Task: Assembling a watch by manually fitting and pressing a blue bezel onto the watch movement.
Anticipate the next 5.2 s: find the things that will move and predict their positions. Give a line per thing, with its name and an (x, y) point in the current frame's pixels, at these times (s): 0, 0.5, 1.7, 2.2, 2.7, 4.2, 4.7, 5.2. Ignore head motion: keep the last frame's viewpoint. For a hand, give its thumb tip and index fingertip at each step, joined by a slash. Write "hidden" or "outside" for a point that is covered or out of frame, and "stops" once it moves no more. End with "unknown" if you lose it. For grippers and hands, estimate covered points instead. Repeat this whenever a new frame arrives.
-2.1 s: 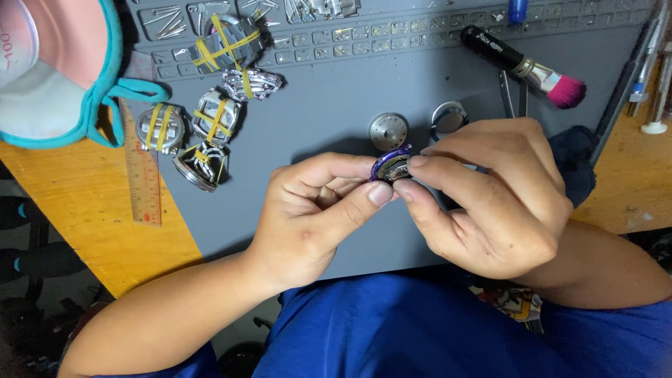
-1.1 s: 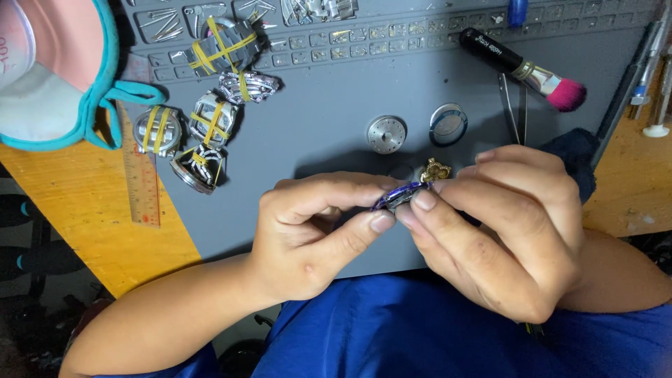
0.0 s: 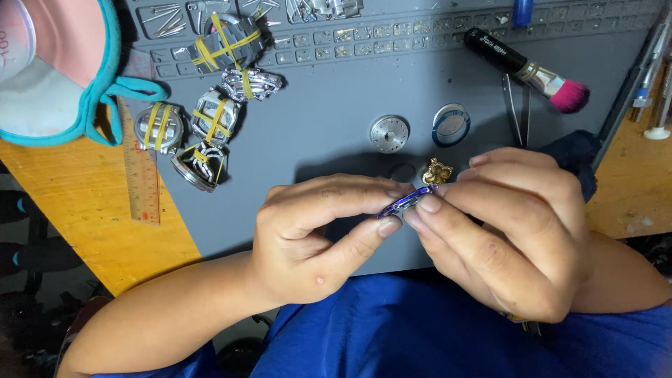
purple watch case with movement: (405, 202) (405, 205) (385, 188) (387, 189) (386, 192) (418, 209) (412, 257) (423, 301)
left hand: (394, 223)/(402, 197) (392, 214)/(397, 199) (374, 204)/(380, 189) (375, 205)/(380, 190) (372, 208)/(378, 194) (388, 231)/(408, 202) (373, 239)/(410, 214) (417, 343)/(432, 270)
right hand: (413, 204)/(426, 195) (411, 206)/(418, 179) outside/(404, 359) outside/(395, 367) outside/(398, 360) (414, 216)/(449, 162) (424, 265)/(443, 276) (448, 311)/(443, 327)

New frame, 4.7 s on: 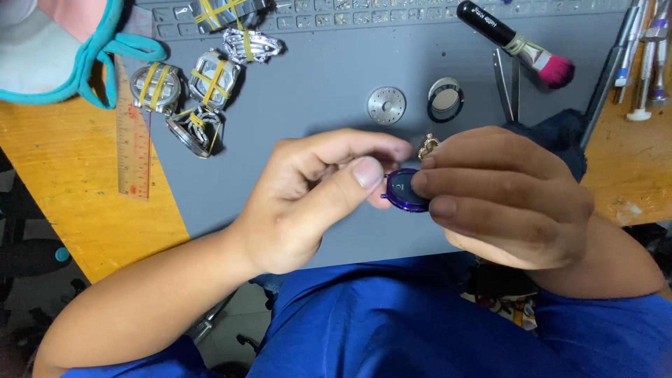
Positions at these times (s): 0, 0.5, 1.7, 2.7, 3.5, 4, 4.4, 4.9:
purple watch case with movement: (410, 190) (421, 230) (425, 259) (423, 242) (407, 166) (393, 151) (390, 150) (395, 157)
left hand: (371, 166)/(407, 153) (417, 263)/(431, 190) (427, 280)/(420, 222) (429, 276)/(417, 203) (389, 177)/(400, 167) (377, 165)/(384, 165) (379, 158)/(380, 169) (384, 167)/(387, 169)
right hand: (422, 201)/(441, 204) (447, 244)/(442, 263) (457, 234)/(456, 259) (458, 229)/(451, 244) (399, 179)/(419, 158) (409, 163)/(431, 123) (402, 156)/(410, 119) (403, 161)/(412, 128)

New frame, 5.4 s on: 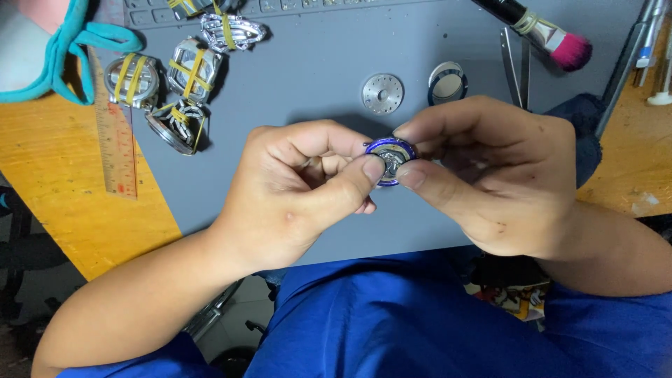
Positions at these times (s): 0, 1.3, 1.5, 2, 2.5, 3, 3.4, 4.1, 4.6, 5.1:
purple watch case with movement: (390, 161) (354, 89) (362, 99) (374, 112) (410, 196) (409, 214) (405, 223) (410, 236) (410, 216) (422, 242)
blue bezel ring: (447, 86) (447, 86) (447, 86) (447, 86) (447, 86) (447, 86) (447, 86) (447, 86) (447, 86) (447, 117)
clear round watch crystal: hidden (397, 160) (400, 177) (414, 176) (437, 176) (418, 228) (410, 235) (415, 246) (419, 226) (432, 256)
left hand: (377, 169)/(384, 172) (344, 99)/(349, 88) (347, 110)/(354, 95) (360, 123)/(366, 107) (383, 194)/(401, 173) (364, 202)/(394, 195) (371, 212)/(390, 210) (381, 236)/(398, 209) (369, 218)/(391, 198) (379, 229)/(408, 226)
right hand: (403, 173)/(411, 132) (395, 171)/(405, 141) (402, 172)/(406, 174) (510, 59)/(490, 53) (454, 177)/(432, 123) (454, 236)/(412, 178) (425, 215)/(419, 207) (444, 239)/(434, 226) (480, 99)/(479, 70) (479, 99)/(465, 89)

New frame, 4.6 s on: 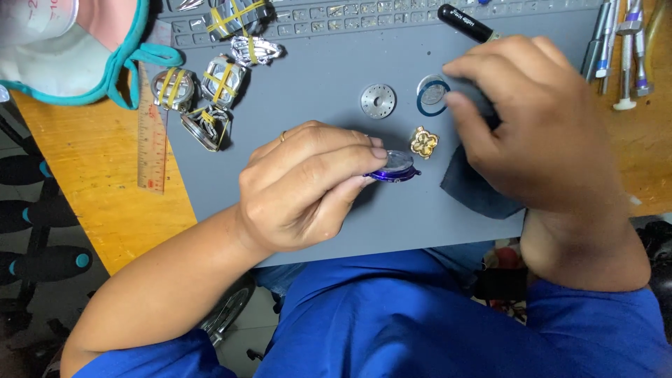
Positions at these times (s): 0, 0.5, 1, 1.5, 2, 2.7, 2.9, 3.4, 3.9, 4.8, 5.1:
purple watch case with movement: (393, 168) (403, 189) (403, 158) (398, 164) (388, 147) (405, 162) (420, 188) (406, 170) (390, 146) (392, 162) (392, 159)
blue bezel ring: (434, 98) (431, 115) (430, 116) (428, 117) (428, 117) (435, 114) (417, 154) (407, 158) (391, 138) (392, 149) (391, 153)
clear round watch crystal: (395, 161) (405, 184) (404, 151) (407, 90) (431, 89) stops
left hand: (361, 169)/(378, 157) (369, 178)/(392, 179) (384, 152)/(396, 141) (378, 162)/(392, 150) (367, 146)/(381, 134) (375, 158)/(394, 147) (379, 169)/(415, 172) (384, 162)/(398, 156) (369, 143)/(380, 128) (374, 156)/(381, 146) (374, 160)/(377, 145)
right hand: (454, 94)/(451, 71) (454, 96)/(442, 87) (424, 164)/(414, 146) (421, 78)/(409, 83) (425, 88)/(427, 81) (442, 95)/(446, 95) (420, 137)/(420, 130) (419, 141)/(402, 146) (407, 140)/(401, 129) (420, 158)/(407, 153) (414, 152)/(409, 144)

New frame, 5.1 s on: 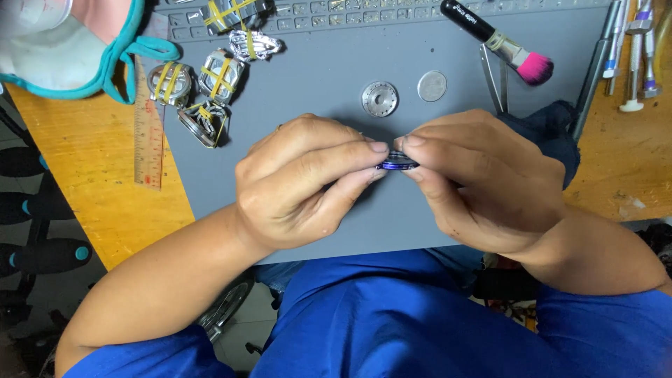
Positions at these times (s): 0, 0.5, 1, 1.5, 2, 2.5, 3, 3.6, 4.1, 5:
purple watch case with movement: (397, 163) (396, 167) (402, 180) (403, 184) (411, 215) (400, 186) (358, 106) (354, 96) (379, 123) (399, 137)
blue bezel ring: (397, 156) (396, 162) (400, 175) (402, 178) (411, 214) (400, 186) (357, 106) (354, 96) (378, 124) (399, 138)
clear round watch crystal: (432, 86) (432, 86) (432, 86) (432, 86) (432, 86) (432, 86) (432, 86) (394, 99) (414, 112) (406, 138)
left hand: (378, 163)/(382, 148) (377, 167)/(382, 157) (378, 178)/(383, 169) (386, 186)/(392, 177) (388, 224)/(400, 211) (384, 183)/(392, 202) (342, 102)/(346, 122) (341, 96)/(342, 111) (371, 130)/(367, 142) (379, 157)/(386, 152)
right hand: (420, 156)/(415, 147) (416, 162)/(409, 152) (418, 174)/(415, 168) (424, 181)/(417, 178) (434, 208)/(422, 215) (419, 186)/(412, 199) (439, 78)/(439, 46) (390, 103)/(392, 84) (406, 114)/(421, 90) (402, 146)/(409, 128)

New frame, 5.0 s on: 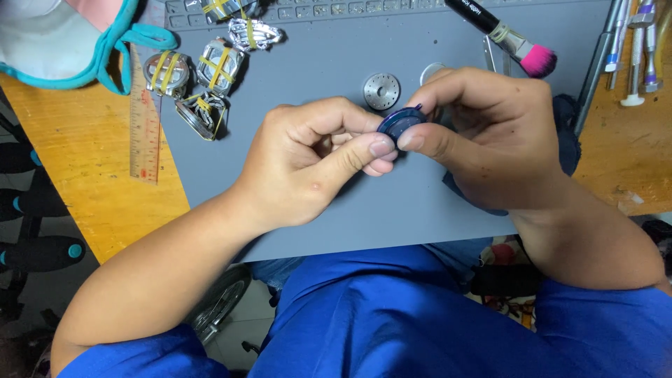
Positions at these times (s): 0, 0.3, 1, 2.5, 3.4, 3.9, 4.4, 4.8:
purple watch case with movement: (401, 126) (397, 120) (399, 130) (385, 141) (374, 119) (371, 117) (393, 123) (393, 134)
left hand: (381, 146)/(388, 142) (377, 136)/(383, 135) (379, 139)/(386, 139) (383, 149)/(388, 138) (373, 128)/(370, 126) (372, 125)/(365, 124) (392, 135)/(378, 137) (388, 144)/(378, 144)
right hand: (404, 135)/(411, 118) (409, 132)/(408, 123) (404, 131)/(407, 120) (431, 132)/(428, 100) (546, 24)/(535, 19) (507, 16)/outside unknown

